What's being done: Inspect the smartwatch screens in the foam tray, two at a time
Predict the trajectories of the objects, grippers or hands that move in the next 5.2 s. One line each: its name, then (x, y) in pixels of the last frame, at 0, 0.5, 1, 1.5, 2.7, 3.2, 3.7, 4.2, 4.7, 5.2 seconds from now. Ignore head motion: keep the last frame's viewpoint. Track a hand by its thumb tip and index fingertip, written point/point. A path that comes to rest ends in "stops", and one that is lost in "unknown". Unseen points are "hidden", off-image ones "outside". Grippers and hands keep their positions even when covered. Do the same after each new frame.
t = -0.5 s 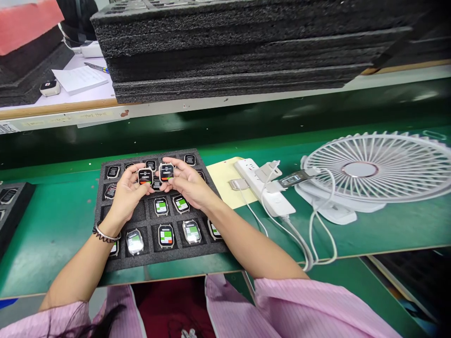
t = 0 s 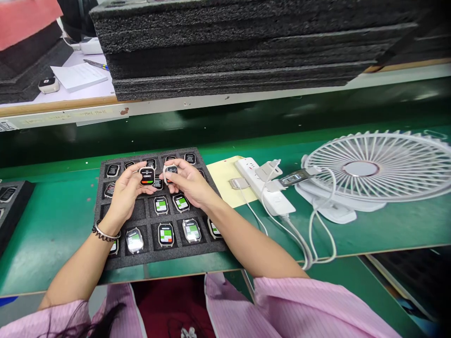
silver smartwatch body: (147, 176) (143, 177) (113, 212) stops
silver smartwatch body: (170, 173) (162, 176) (134, 210) hidden (136, 211) stops
silver smartwatch body: (161, 205) (161, 205) (160, 206) (158, 207) (136, 177) (140, 180) (144, 181) (150, 185) stops
silver smartwatch body: (180, 202) (180, 202) (180, 202) (180, 203) (163, 176) (166, 181) stops
left hand: (146, 175)/(145, 164) (150, 190)/(141, 167) (111, 221)/(112, 205) (151, 216)/(151, 201) (148, 182)/(137, 165) (147, 182)/(140, 171) (152, 188)/(145, 168) (149, 184)/(149, 176) (151, 187)/(150, 177) (152, 187)/(148, 178)
right hand: (165, 175)/(165, 165) (161, 191)/(158, 164) (133, 221)/(131, 204) (183, 204)/(175, 195) (161, 181)/(159, 174) (163, 186)/(160, 172) (167, 191)/(162, 169) (165, 179)/(163, 172) (164, 187)/(162, 173) (165, 185)/(160, 172)

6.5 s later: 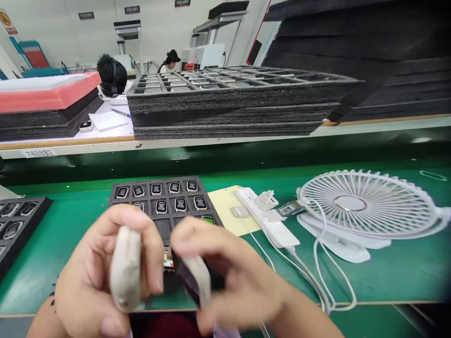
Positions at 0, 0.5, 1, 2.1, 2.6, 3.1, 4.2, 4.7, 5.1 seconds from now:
silver smartwatch body: (125, 269) (148, 176) (152, 183) hidden hidden (148, 179) (158, 181) (162, 187) (161, 184)
silver smartwatch body: (193, 278) (179, 171) (169, 184) hidden hidden hidden (180, 179) stops
right hand: outside/(172, 263) (182, 175)/(175, 162) (171, 176)/(165, 175) unknown

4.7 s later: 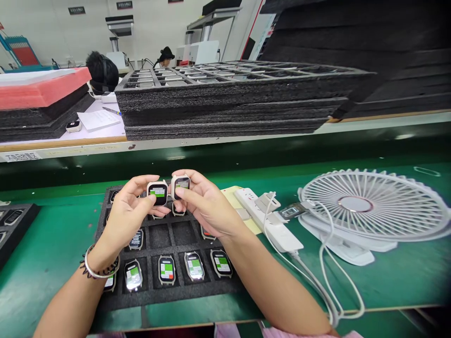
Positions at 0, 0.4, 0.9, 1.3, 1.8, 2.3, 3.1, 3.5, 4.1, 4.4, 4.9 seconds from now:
silver smartwatch body: (157, 193) (156, 191) (154, 184) (156, 185) (153, 186) (151, 187) (150, 189) (154, 191) stops
left hand: (159, 194)/(157, 179) (157, 194)/(155, 176) (156, 191)/(150, 168) (159, 193)/(153, 170) (161, 194)/(153, 170) (164, 195)/(152, 173) (161, 191)/(153, 176) (161, 190)/(155, 178) (160, 190)/(154, 178) (154, 185)/(152, 178) (153, 186)/(153, 179)
right hand: (174, 191)/(174, 177) (176, 198)/(172, 176) (178, 186)/(172, 172) (177, 194)/(171, 170) (175, 197)/(169, 169) (172, 196)/(167, 171) (173, 196)/(167, 173) (171, 187)/(168, 175) (171, 193)/(168, 175) (172, 184)/(171, 179) (173, 184)/(172, 182)

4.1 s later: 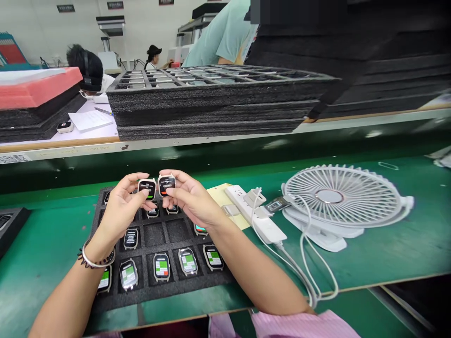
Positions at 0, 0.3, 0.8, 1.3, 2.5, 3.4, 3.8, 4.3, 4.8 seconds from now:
silver smartwatch body: (147, 189) (146, 188) (148, 190) (145, 192) (152, 235) stops
silver smartwatch body: (167, 186) (170, 187) (172, 188) (171, 189) (177, 232) stops
silver smartwatch body: (104, 279) (104, 279) (104, 279) (104, 279) (104, 282) (104, 280) (85, 272) (136, 207) (142, 210)
silver smartwatch body: (200, 229) (200, 229) (200, 229) (200, 229) (202, 227) (200, 224) (194, 219) (161, 205) (164, 206)
left hand: (153, 188)/(148, 177) (147, 184)/(145, 177) (146, 185)/(147, 178) (153, 189)/(147, 182) (107, 275)/(109, 258) (103, 283)/(105, 267) (100, 267)/(96, 234) (148, 211)/(139, 188) (149, 217)/(143, 199)
right hand: (164, 191)/(161, 174) (165, 182)/(164, 177) (165, 182)/(165, 180) (166, 184)/(163, 179) (204, 227)/(192, 216) (202, 231)/(203, 222) (192, 229)/(191, 215) (162, 216)/(157, 192) (163, 217)/(160, 197)

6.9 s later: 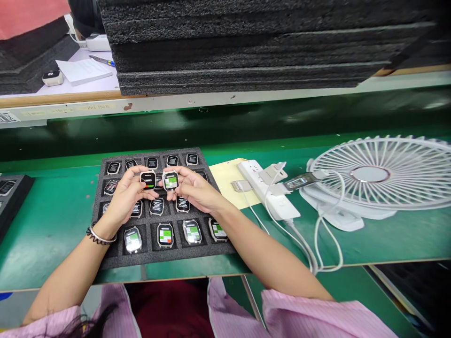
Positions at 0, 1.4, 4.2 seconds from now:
silver smartwatch body: (148, 180) (152, 183) (130, 163)
silver smartwatch body: (171, 180) (174, 181) (192, 184)
left hand: (148, 182)/(146, 171) (155, 191)/(152, 174) (143, 183)/(143, 151)
right hand: (173, 191)/(165, 172) (169, 186)/(167, 175) (202, 218)/(176, 179)

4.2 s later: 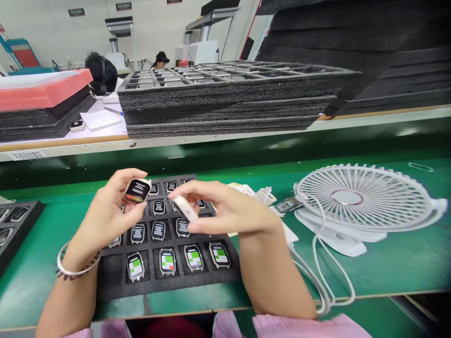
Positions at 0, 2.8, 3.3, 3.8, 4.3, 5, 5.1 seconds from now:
silver smartwatch body: (137, 192) (129, 179) (146, 179) (154, 182) (154, 182) (149, 178) (150, 177)
silver smartwatch body: (185, 209) hidden (169, 179) (172, 180) (173, 180) (172, 175) (173, 174)
left hand: (148, 208)/(148, 182) (142, 192)/(130, 166) (157, 185)/(146, 168) (156, 184)/(153, 168) (155, 186)/(153, 169) (148, 178)/(147, 164) (149, 177)/(149, 163)

